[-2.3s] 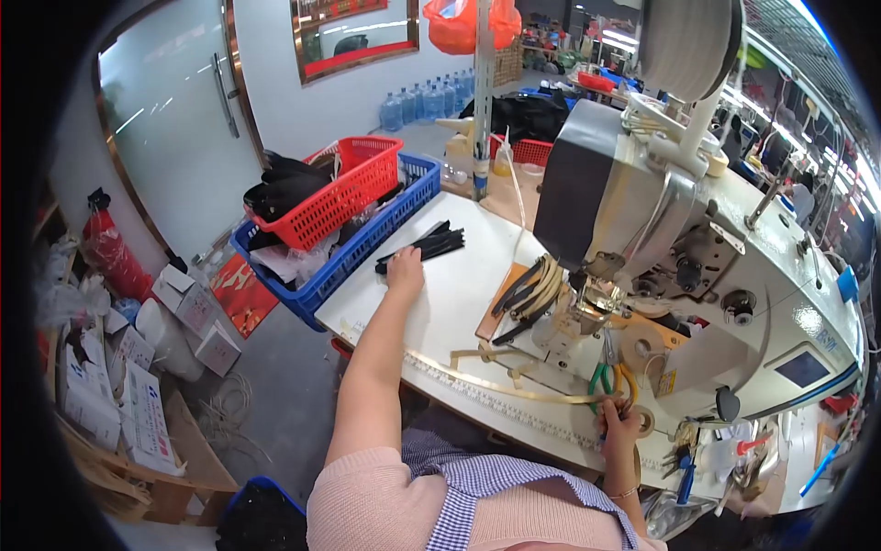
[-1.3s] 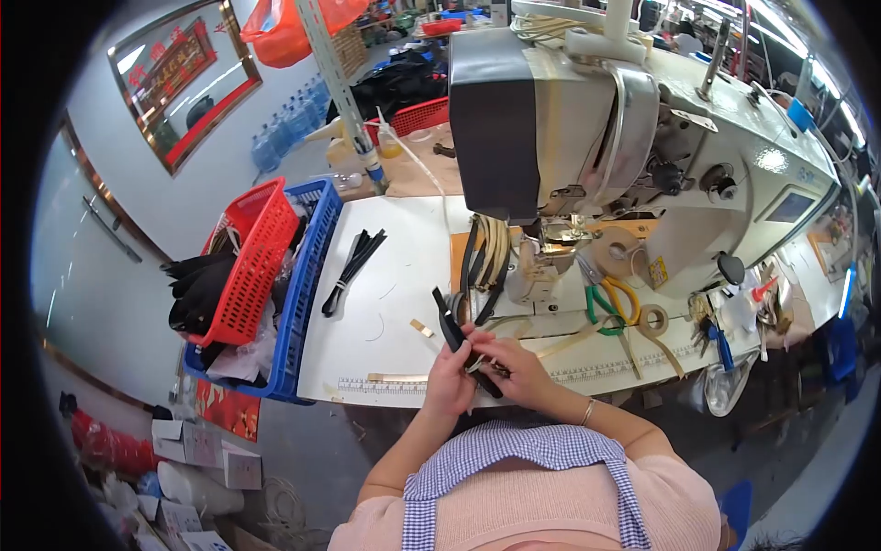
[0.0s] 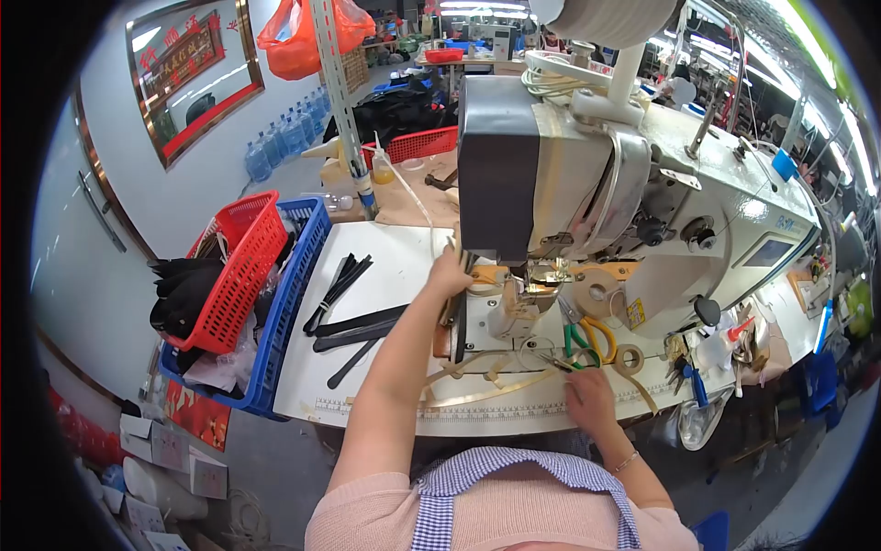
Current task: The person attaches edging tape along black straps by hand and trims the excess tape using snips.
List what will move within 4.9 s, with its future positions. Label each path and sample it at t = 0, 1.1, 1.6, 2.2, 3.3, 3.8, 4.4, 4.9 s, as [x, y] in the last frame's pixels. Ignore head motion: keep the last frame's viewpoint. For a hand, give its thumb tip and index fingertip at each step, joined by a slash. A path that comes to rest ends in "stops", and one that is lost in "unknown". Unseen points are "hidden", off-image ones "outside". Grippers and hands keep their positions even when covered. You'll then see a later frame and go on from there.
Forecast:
bundle of tan and black straps: [457, 282] [396, 322] [420, 330] [375, 338] [404, 360] [371, 346] [399, 352] [383, 340]
white string: hidden hidden hidden hidden hidden [398, 340] [427, 361] [378, 333]
left hand: [468, 279]/[455, 256] [418, 323]/[399, 301] [442, 338]/[427, 314] [383, 319]/[388, 310] [420, 367]/[422, 355] [380, 334]/[381, 328] [412, 336]/[413, 346] [403, 331]/[400, 326]
right hand: [571, 389]/[571, 375] [431, 341]/[431, 344] [450, 311]/[444, 310] [521, 351]/[525, 348] [520, 370]/[492, 326] [476, 392]/[442, 366] [477, 405]/[477, 412] [441, 375]/[436, 383]

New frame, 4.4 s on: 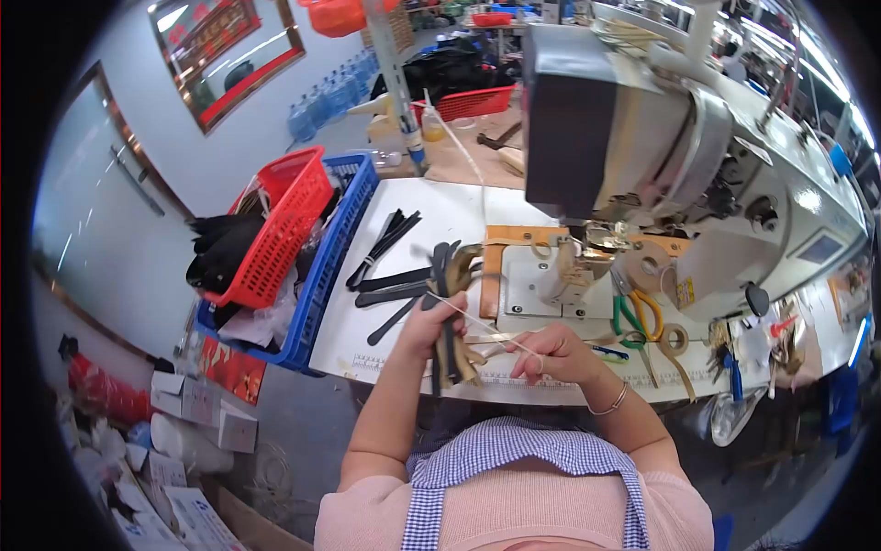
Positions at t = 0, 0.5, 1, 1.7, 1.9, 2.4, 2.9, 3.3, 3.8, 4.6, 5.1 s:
bundle of tan and black straps: [446, 310] [432, 296] [497, 313] [482, 251] [454, 186] [424, 202] stops
long tan edging tape: [493, 351] [493, 351] [493, 351] [493, 351] [485, 348] [546, 342] [563, 352] [589, 369] [604, 375] [611, 353] [569, 402]
thread snips: [608, 353] [608, 353] [608, 353] [608, 353] [608, 353] [608, 353] [608, 353] [608, 353] [608, 353] [608, 353] [678, 315]
white string: [475, 321] [425, 289] [477, 327] hidden hidden hidden hidden hidden hidden hidden hidden
left hand: [461, 294]/[460, 305] [451, 289]/[449, 283] [489, 340]/[482, 334] [482, 352]/[476, 308] [434, 342]/[421, 312] [435, 348]/[435, 344] [471, 355]/[474, 349] [562, 339]/[570, 326] [467, 337]/[456, 333] [532, 334]/[545, 332] [524, 316]/[534, 319]
right hand: [524, 371]/[523, 378] [489, 337]/[484, 345] [479, 320]/[471, 279] [471, 223]/[466, 231] [443, 191]/[469, 187] [653, 363]/[656, 354] [641, 355]/[644, 336] [610, 338]/[599, 331] [653, 311]/[627, 311] [536, 357]/[538, 326] [681, 323]/[682, 315]

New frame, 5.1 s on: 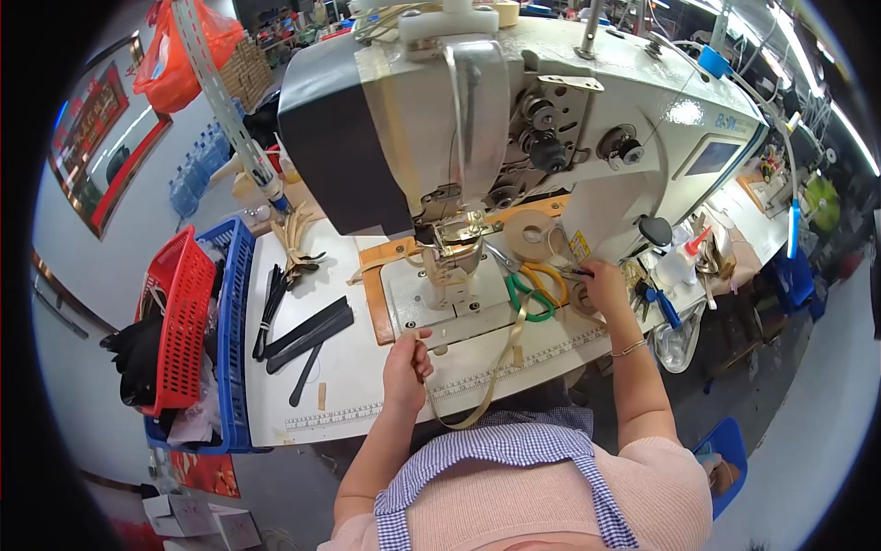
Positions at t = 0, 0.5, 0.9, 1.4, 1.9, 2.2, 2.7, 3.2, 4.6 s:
long tan edging tape: [485, 402] [467, 419] [461, 424] [461, 421] [460, 419] [460, 418] [446, 409] [459, 411] [461, 408]
thread snips: [578, 271] [598, 268] [452, 342] [473, 366] [474, 352] [474, 344] [475, 329] [492, 325] [489, 320]
left hand: [412, 333]/[424, 332] [403, 344]/[402, 344] [427, 361]/[428, 366] [427, 356]/[430, 355] [425, 358]/[427, 361] [434, 362]/[435, 361] [377, 329]/[370, 313] [335, 338]/[332, 331] [350, 331]/[347, 328]
right hand: [584, 278]/[584, 270] [591, 277]/[589, 269] [435, 361]/[432, 356] [457, 351]/[445, 351] [449, 361]/[443, 360] [453, 358]/[449, 356] [457, 342]/[462, 339] [472, 342]/[473, 340] [469, 333]/[468, 329]

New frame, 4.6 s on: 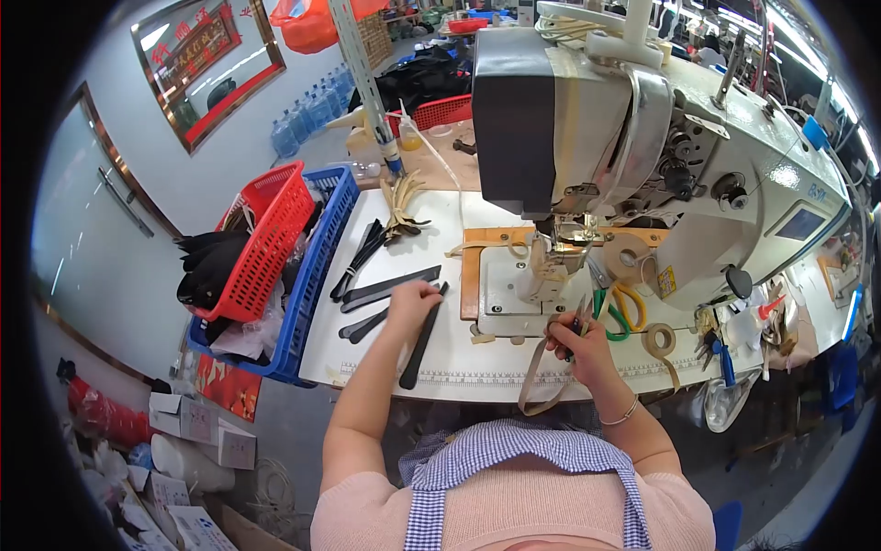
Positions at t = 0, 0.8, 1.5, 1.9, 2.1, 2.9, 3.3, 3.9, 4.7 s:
long tan edging tape: [529, 394] [534, 400] [545, 386] [540, 356] stops
thread snips: [580, 320] [575, 325] [571, 298] [572, 292] [565, 294] [550, 301] [544, 302] [538, 310] [547, 314]
black strap: hidden hidden hidden [529, 292] [512, 337] [514, 341] [512, 343] [516, 347] [520, 352]
left hand: [437, 298]/[435, 296] [448, 293]/[439, 292] [483, 285]/[481, 279] [523, 300]/[523, 291] [521, 302]/[519, 294] [516, 301]/[515, 295] [515, 304]/[513, 299] [515, 309]/[515, 303] [520, 312]/[518, 309]
right hand: [555, 329]/[555, 325] [550, 335]/[551, 331] [545, 299]/[546, 295] [545, 296]/[544, 292] [539, 298]/[537, 293] [528, 307]/[526, 301] [526, 310]/[524, 303] [527, 315]/[526, 312] [531, 318]/[532, 318]

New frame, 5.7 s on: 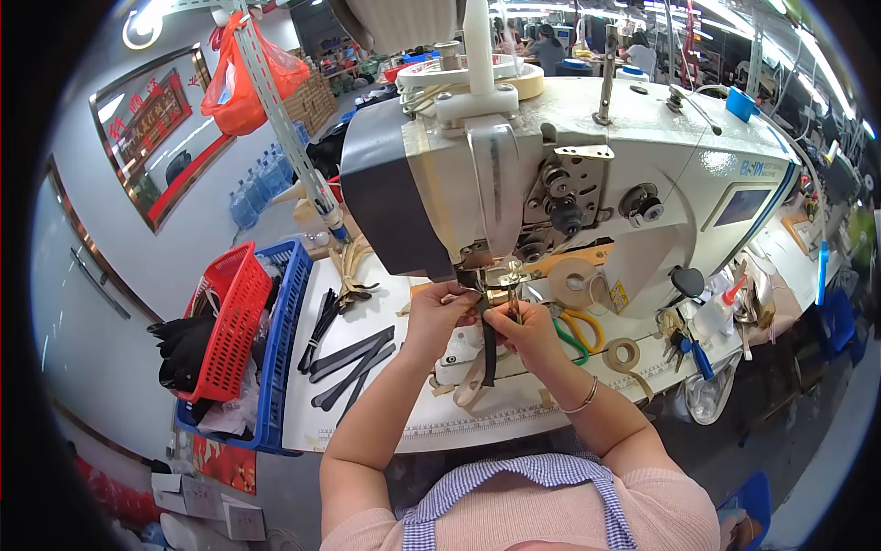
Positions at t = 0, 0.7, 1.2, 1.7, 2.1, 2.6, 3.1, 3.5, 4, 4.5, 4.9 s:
long tan edging tape: [468, 390] [482, 385] [515, 311] [510, 376] [506, 360] [493, 335] [486, 334] [485, 310] [479, 312] stops
thread snips: [515, 310] [518, 340] [521, 334] [519, 331] [518, 321] [517, 323] [517, 325] [509, 321] [501, 324] [495, 322] [491, 325]
black strap: [490, 344] [501, 368] [493, 345] [488, 317] [483, 294] [485, 293] [483, 295] [472, 287] [465, 282] stops
left hand: [474, 294]/[471, 295] [485, 353]/[498, 335] [487, 356]/[499, 338] [483, 354]/[497, 340] [484, 326]/[485, 313] [483, 323]/[490, 312] [475, 321]/[481, 309] [470, 310]/[476, 299] [465, 299]/[466, 289] [471, 303]/[471, 293] [468, 297]/[464, 288]
right hand: [489, 315]/[489, 321] [498, 347]/[487, 343] [499, 341]/[489, 335] [499, 337]/[489, 330] [494, 326]/[485, 323] [496, 328]/[486, 328] [494, 330]/[484, 327] [490, 324]/[480, 323] [488, 325]/[478, 321] [485, 326]/[482, 326] [483, 331]/[481, 330]

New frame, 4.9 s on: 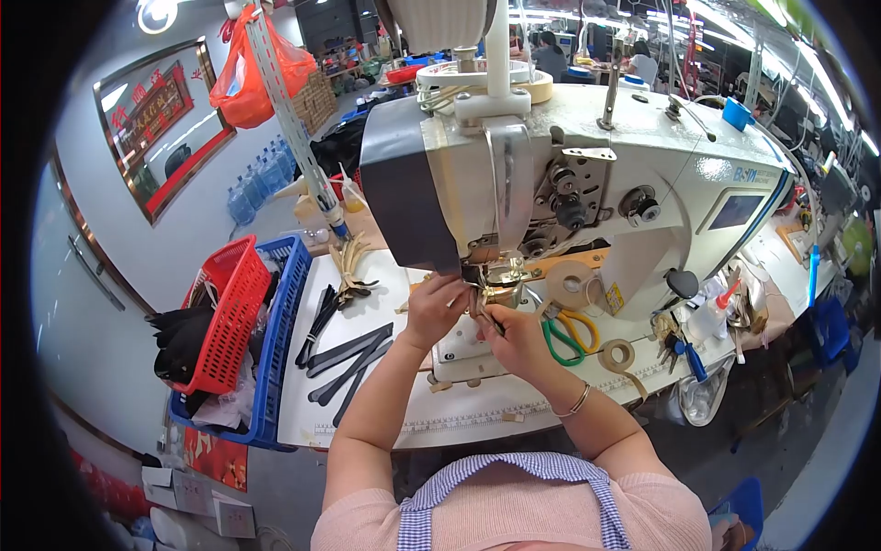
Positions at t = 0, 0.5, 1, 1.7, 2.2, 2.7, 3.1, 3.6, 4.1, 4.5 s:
black strap: [468, 278] [458, 296] [454, 293] [469, 282] [469, 279] [470, 281] [474, 293] [464, 308] [478, 298] [478, 294]
left hand: [469, 293]/[467, 284] [468, 296]/[464, 286] [464, 295]/[463, 286] [458, 299]/[471, 291] [460, 304]/[471, 295] [463, 301]/[469, 288] [463, 313]/[473, 300] [462, 312]/[463, 295] [471, 323]/[479, 311] [474, 325]/[479, 314]

